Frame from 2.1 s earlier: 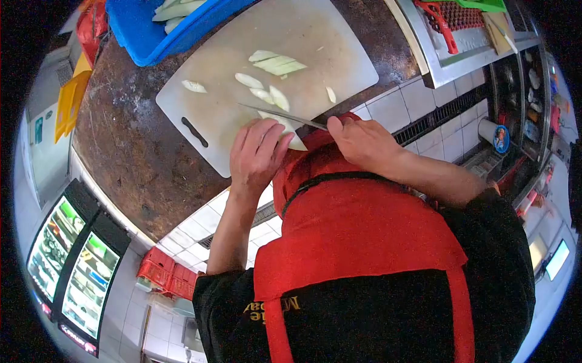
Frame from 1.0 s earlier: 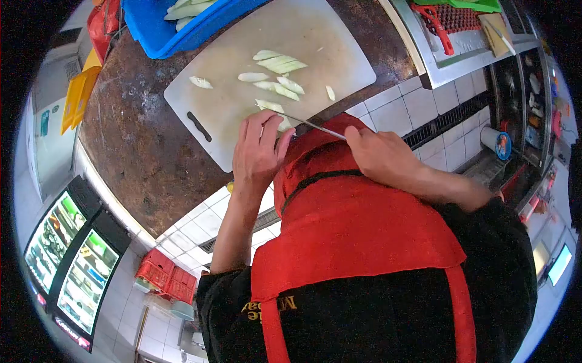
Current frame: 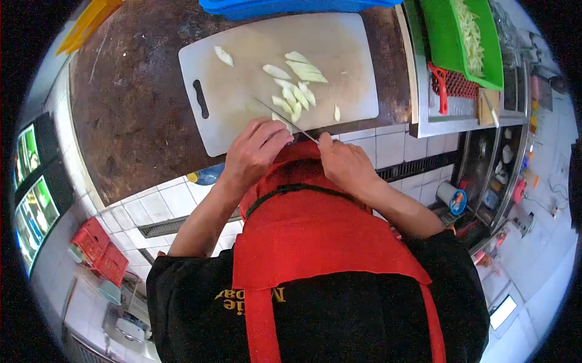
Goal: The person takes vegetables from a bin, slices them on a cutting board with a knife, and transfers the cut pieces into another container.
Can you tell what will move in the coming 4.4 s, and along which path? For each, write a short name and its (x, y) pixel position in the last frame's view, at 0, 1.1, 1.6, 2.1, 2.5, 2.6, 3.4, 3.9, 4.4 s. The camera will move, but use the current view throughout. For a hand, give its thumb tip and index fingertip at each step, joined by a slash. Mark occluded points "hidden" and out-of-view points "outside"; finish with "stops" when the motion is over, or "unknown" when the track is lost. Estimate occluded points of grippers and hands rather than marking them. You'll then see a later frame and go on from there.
kitchen knife with green handle: (293, 124) (298, 117) (306, 105) (310, 100) (312, 106) (309, 111) (301, 108) (299, 104) (309, 124)
peeled cucumber piece: hidden hidden hidden outside (276, 95) (280, 98) (294, 115) (293, 116) (293, 127)
left hand: (284, 144)/(286, 136) (282, 132)/(288, 123) outside outside (269, 102)/(269, 79) (274, 85)/(269, 60) (292, 123)/(295, 101) (292, 125)/(293, 107) (291, 127)/(291, 116)
right hand: (328, 151)/(331, 146) (328, 142)/(336, 138) (324, 135)/(331, 129) (319, 135)/(329, 125) (319, 147)/(330, 136) (319, 147)/(329, 138) (321, 147)/(324, 143) (329, 144)/(330, 140) (347, 162)/(346, 155)

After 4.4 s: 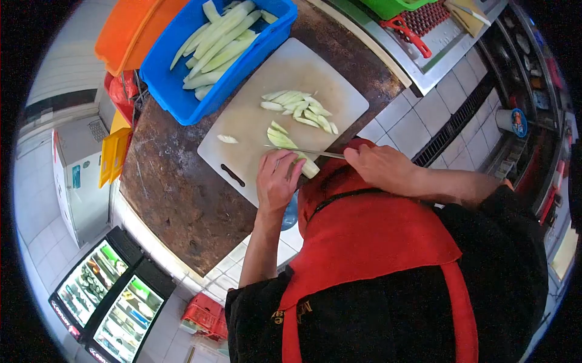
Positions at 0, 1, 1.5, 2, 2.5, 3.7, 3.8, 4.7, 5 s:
kitchen knife with green handle: (314, 152) (309, 146) (305, 149) (306, 147) (312, 151) (307, 157) (308, 154) (321, 119) (300, 139)
peeled cucumber piece: (302, 162) (289, 159) (285, 159) (284, 161) (289, 166) (300, 173) hidden hidden hidden
left hand: (302, 162)/(295, 155) (294, 167)/(284, 156) (305, 170)/(289, 158) (300, 171)/(287, 160) (299, 172)/(286, 165) (303, 176)/(297, 173) (299, 173)/(293, 169) (287, 158)/(281, 150) (215, 156)/(214, 147)
right hand: (361, 163)/(359, 158) (342, 163)/(344, 160) (339, 167)/(341, 163) (345, 162)/(346, 157) (353, 162)/(353, 158) (346, 160)/(347, 156) (343, 159)/(343, 154) (357, 140)/(359, 127) (332, 159)/(335, 148)

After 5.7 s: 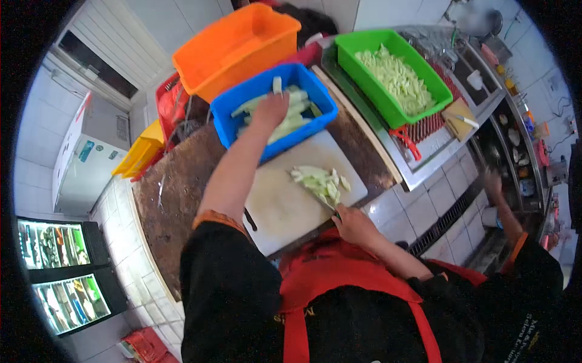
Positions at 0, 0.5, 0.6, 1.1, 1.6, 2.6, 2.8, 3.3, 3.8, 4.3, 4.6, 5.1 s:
kitchen knife with green handle: (323, 201) (323, 197) (326, 199) (315, 209) (309, 211) (316, 218) (308, 211) (316, 210) (311, 217) stops
peeled cucumber piece: hidden (262, 92) (270, 134) (298, 216) (301, 219) (300, 225) (302, 229) (297, 217) (296, 217) (296, 221) stops
left hand: (283, 107)/(283, 101) (258, 94)/(249, 69) (263, 133)/(254, 105) (293, 214)/(293, 205) (297, 216)/(295, 205) (296, 223)/(296, 218) (301, 231)/(303, 225) (292, 211)/(282, 209) (294, 222)/(291, 213) (302, 228)/(295, 217) (305, 230)/(297, 220) (302, 231)/(300, 227)
right hand: (335, 219)/(340, 212) (334, 214)/(339, 208) (335, 214)/(339, 207) (335, 235)/(339, 230) (334, 232)/(335, 227) (342, 229)/(344, 226) (334, 221)/(337, 219) (336, 230)/(341, 225) (334, 234)/(335, 232) (336, 227)/(338, 225) (342, 228)/(343, 225) (344, 225)/(346, 222)

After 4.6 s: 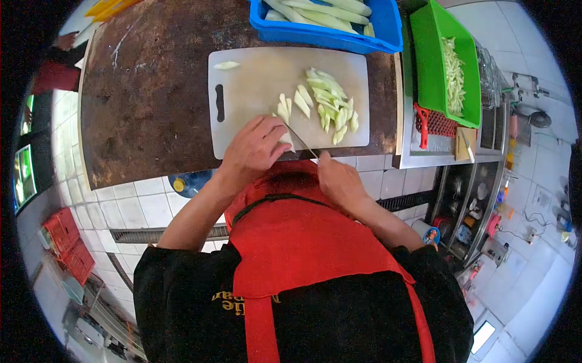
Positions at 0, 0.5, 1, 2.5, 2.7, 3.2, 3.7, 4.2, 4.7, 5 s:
kitchen knife with green handle: (302, 141) (302, 141) (300, 149) (313, 129) (310, 134) (311, 136) (299, 130) (286, 129) (285, 128) (286, 136)
long peeled cucumber piece: hidden hidden hidden outside outside (262, 138) (277, 148) (279, 155) (279, 157) (281, 163)
left hand: (288, 148)/(285, 132) (284, 149)/(285, 143) (283, 158)/(289, 149) (308, 6)/(308, 0) outside (244, 123)/(261, 110) (271, 136)/(275, 122) (274, 134)/(279, 122) (278, 145)/(282, 133) (280, 147)/(283, 138)
right hand: (324, 167)/(327, 164) (331, 166)/(334, 163) (331, 169)/(333, 167) (321, 159)/(328, 155) (321, 168)/(329, 164) (321, 172)/(329, 168) (312, 171)/(318, 169) (307, 168)/(310, 166) (313, 168)/(315, 164) (317, 171)/(320, 167)

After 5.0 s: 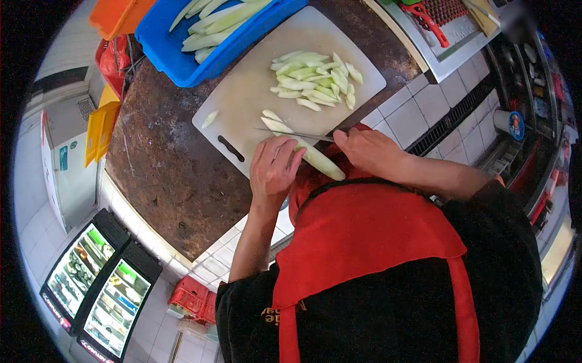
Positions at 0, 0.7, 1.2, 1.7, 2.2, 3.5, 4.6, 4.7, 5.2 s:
kitchen knife with green handle: (302, 134) (321, 112) (322, 115) (304, 123) (377, 37) (326, 127) (316, 129) (315, 128) (324, 139)
long peeled cucumber piece: (316, 158) (305, 151) (315, 142) (264, 135) (264, 124) (283, 146) (296, 146) (296, 146) (301, 153)
left hand: (301, 150)/(296, 143) (274, 171)/(276, 156) (302, 166)/(300, 154) (263, 165)/(248, 156) (205, 121)/(193, 105) (269, 151)/(259, 139) (301, 156)/(285, 139) (299, 155)/(285, 139) (297, 153)/(286, 142)
right hand: (351, 145)/(353, 140) (362, 128)/(360, 120) (357, 132)/(362, 125) (339, 145)/(345, 132) (376, 73)/(389, 66) (347, 146)/(352, 134) (350, 148)/(353, 145) (352, 148)/(355, 145) (357, 155)/(363, 152)

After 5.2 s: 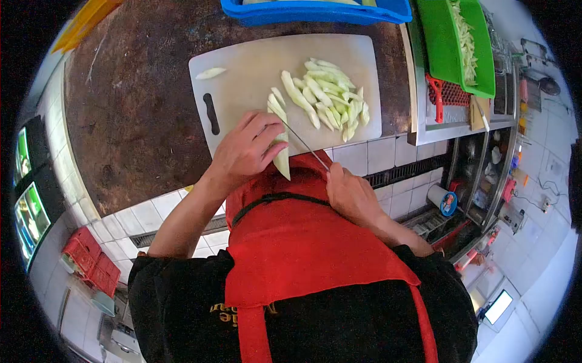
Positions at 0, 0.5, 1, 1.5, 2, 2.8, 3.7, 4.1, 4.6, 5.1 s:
kitchen knife with green handle: (305, 144) (290, 132) (291, 138) (306, 147) (293, 136) (298, 138) (290, 141) (291, 146) (293, 155) (308, 149)
long peeled cucumber piece: (280, 148) (280, 153) (280, 151) (281, 146) (281, 144) (277, 136) (276, 139) (274, 141) (234, 164) hidden
left hand: (281, 146)/(280, 130) (282, 148)/(283, 138) (287, 178)/(287, 153) (285, 155)/(286, 135) (284, 155)/(287, 143) (283, 157)/(287, 150) (284, 153)/(286, 148) (281, 155)/(285, 149) (251, 149)/(251, 145) outside
right hand: (330, 174)/(336, 173) (324, 169)/(326, 166) (323, 172)/(325, 168) (335, 176)/(337, 172) (330, 170)/(331, 166) (331, 167)/(333, 161) (326, 171)/(327, 166) (328, 174)/(329, 169) (323, 182)/(329, 178) (328, 186)/(337, 176)

